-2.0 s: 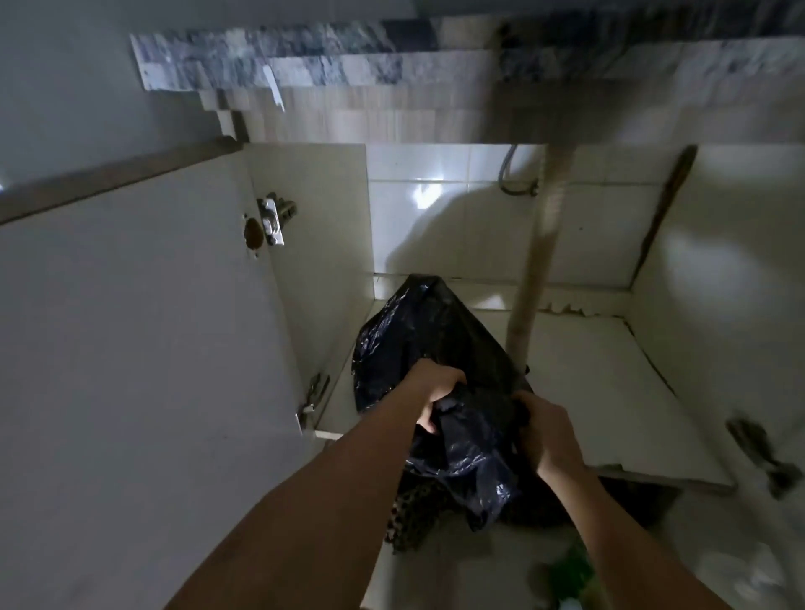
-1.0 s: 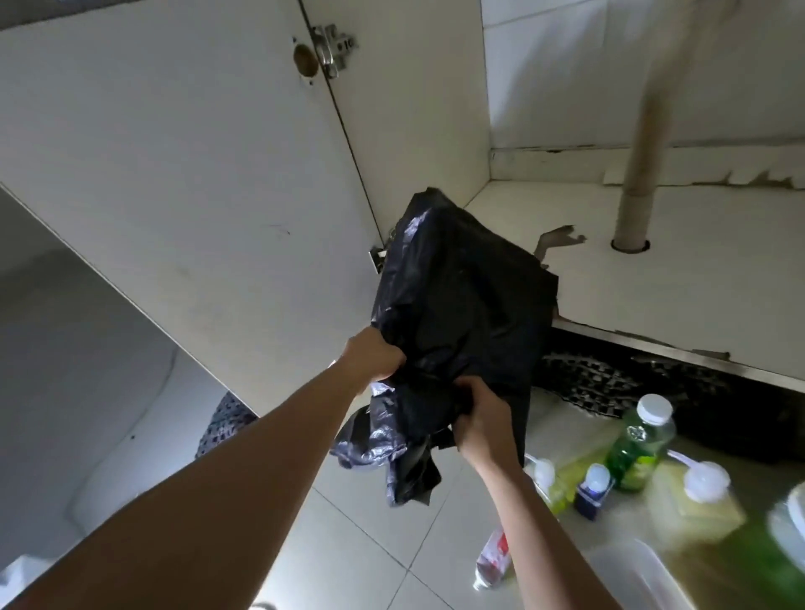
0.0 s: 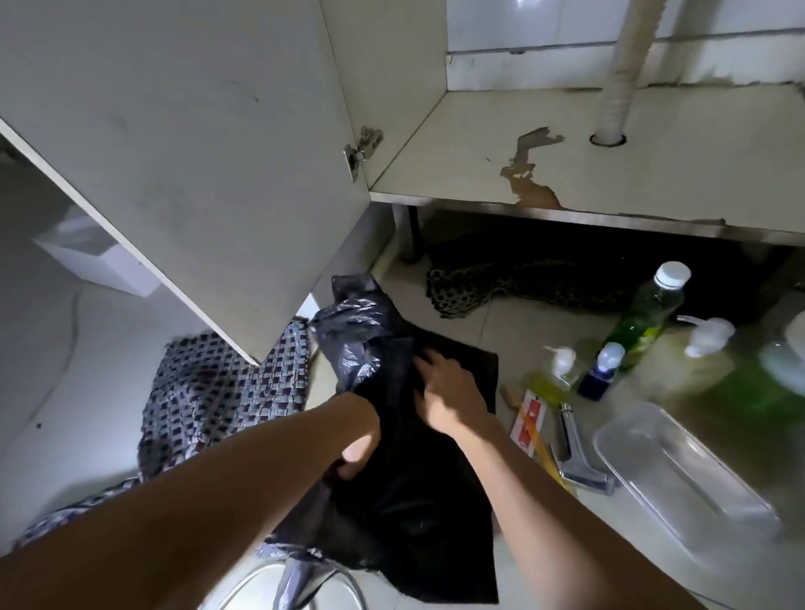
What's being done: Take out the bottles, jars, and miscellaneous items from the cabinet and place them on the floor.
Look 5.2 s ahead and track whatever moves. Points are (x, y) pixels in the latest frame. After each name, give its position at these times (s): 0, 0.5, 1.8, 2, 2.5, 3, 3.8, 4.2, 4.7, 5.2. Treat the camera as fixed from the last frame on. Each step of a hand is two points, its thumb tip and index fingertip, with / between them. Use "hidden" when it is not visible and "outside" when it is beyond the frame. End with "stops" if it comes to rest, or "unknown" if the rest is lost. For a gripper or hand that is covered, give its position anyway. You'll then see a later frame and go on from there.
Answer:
glossy black plastic bag: (358, 409) (332, 466) (316, 451) stops
black plastic bag: (434, 503) (427, 522) (424, 492) stops
clear plastic container: (682, 484) (682, 484) (689, 486) (672, 506) (660, 532) (650, 523) (644, 500) (655, 527) (645, 524) (647, 527)
chrome sprayer head: (576, 457) (576, 457) (570, 422) (565, 430) (663, 495) (644, 548) (635, 551) stops
red and white toothpaste tube: (528, 423) (528, 423) (528, 423) (528, 423) (528, 423) (528, 423) (519, 428) (540, 411) (640, 510) (616, 521)
right hand: (415, 385)/(409, 350) (419, 439)/(419, 400) (580, 472)/(568, 444) (579, 475)/(570, 458) (660, 520)/(642, 488) (652, 549)/(628, 537) (526, 453)/(513, 451) (543, 413)/(553, 430) (664, 535)/(637, 528) (650, 525)/(626, 533)

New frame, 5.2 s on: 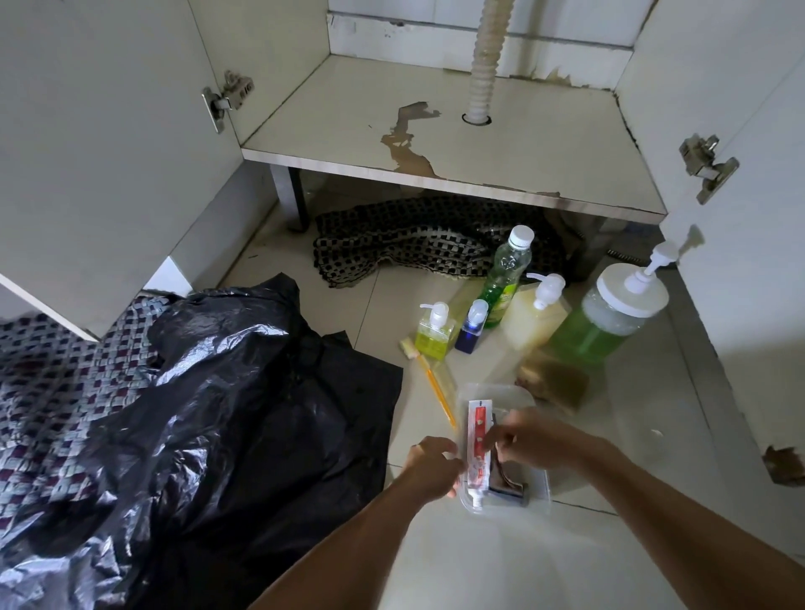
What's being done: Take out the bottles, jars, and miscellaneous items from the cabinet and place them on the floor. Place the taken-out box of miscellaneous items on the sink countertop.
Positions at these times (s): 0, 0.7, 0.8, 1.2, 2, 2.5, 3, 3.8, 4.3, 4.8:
clear plastic container: (503, 450) (500, 436) (501, 436) (503, 454) (496, 453) (497, 450) (578, 73) hidden outside outside
yellow brush: (431, 381) (406, 363) (404, 367) (489, 383) hidden hidden hidden hidden hidden hidden
left hand: (460, 460)/(457, 451) (463, 461)/(462, 451) (462, 464)/(462, 457) (462, 455)/(460, 445) (457, 453)/(453, 441) (455, 451)/(454, 447) outside/(387, 71) unknown
right hand: (505, 448)/(488, 458) (429, 375)/(424, 373) (418, 372)/(414, 373) (489, 387)/(488, 387) (535, 412)/(540, 418) (538, 465)/(543, 480) outside unknown

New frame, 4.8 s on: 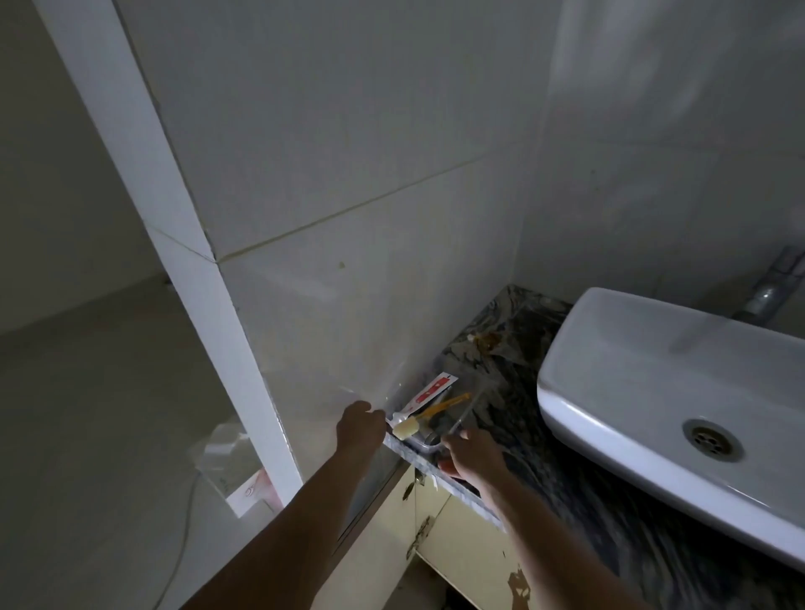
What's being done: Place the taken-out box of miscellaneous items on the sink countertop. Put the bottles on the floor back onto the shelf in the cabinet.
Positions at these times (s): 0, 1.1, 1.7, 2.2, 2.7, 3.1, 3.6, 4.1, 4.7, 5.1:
left hand: (377, 411)/(370, 404) outside outside outside outside outside outside outside outside outside
right hand: (440, 437)/(444, 445) outside outside outside outside outside outside outside outside outside

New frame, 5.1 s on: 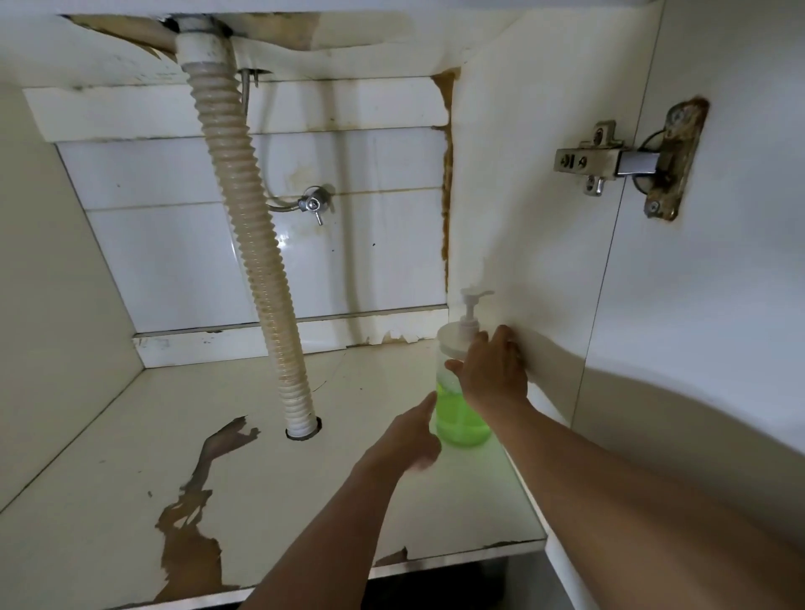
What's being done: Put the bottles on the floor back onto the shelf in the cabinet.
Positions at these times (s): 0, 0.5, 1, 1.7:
left hand: (425, 442)/(431, 385) (338, 507)/(345, 453) outside outside
right hand: (450, 357)/(482, 340) (420, 431)/(443, 402) outside outside

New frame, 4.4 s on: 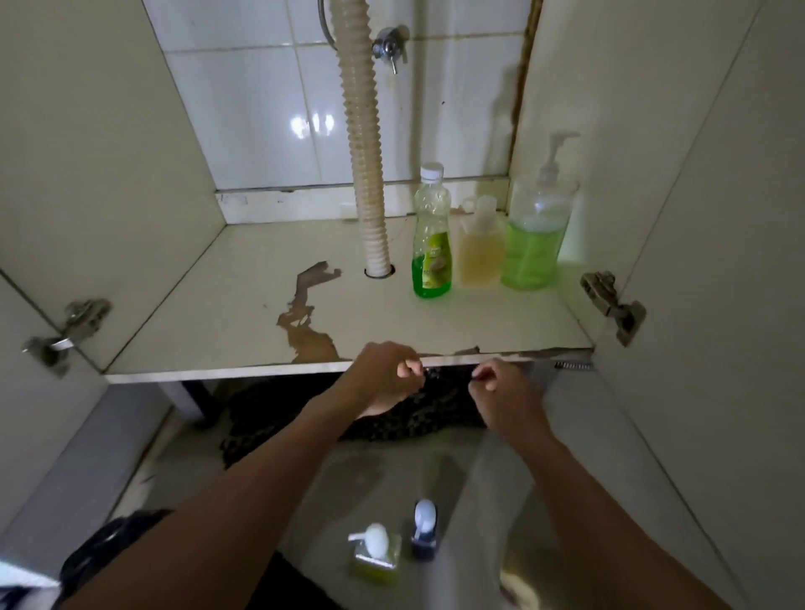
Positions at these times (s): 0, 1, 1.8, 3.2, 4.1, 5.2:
small yellow-green pump bottle: (376, 552) (375, 564) (347, 323) (361, 267) stops
small blue pump bottle: (424, 529) (426, 551) (422, 321) (392, 270) stops
worn yellow-brown sponge: (535, 581) hidden hidden hidden (514, 544) (494, 326)
left hand: (419, 379)/(420, 376) (370, 572)/(380, 533) (358, 327)/(348, 290) (379, 291)/(363, 261) (417, 396)/(408, 341) (421, 394)/(408, 343)
right hand: (476, 387)/(473, 381) (431, 555)/(433, 522) (425, 326)/(433, 318) (436, 315)/(433, 309) (528, 575)/(531, 512) (498, 335)/(489, 312)

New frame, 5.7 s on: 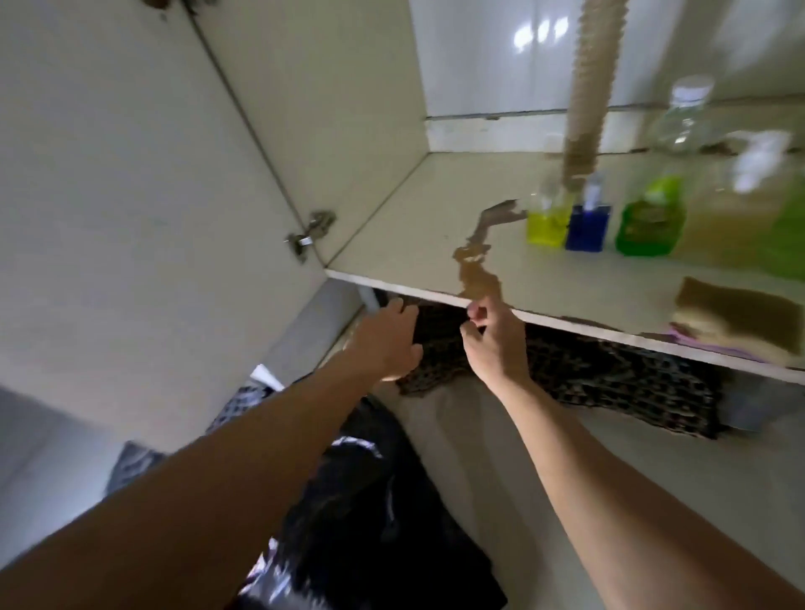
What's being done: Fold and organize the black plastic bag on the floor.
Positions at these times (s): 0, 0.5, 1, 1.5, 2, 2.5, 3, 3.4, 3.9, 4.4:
glossy black plastic bag: (340, 503) (300, 544) (286, 533) (255, 575) outside hidden hidden outside outside outside
left hand: (421, 343)/(414, 307) (314, 475)/(305, 429) (338, 420)/(326, 390) (325, 405)/(333, 345) (273, 513)/(293, 422) (355, 564)/(422, 564) outside/(420, 555) (437, 442)/(459, 412) (424, 574)/(492, 537) outside
right hand: (470, 325)/(468, 317) (367, 471)/(395, 451) (371, 421)/(378, 414) (351, 423)/(379, 403) (510, 398)/(514, 398) unknown

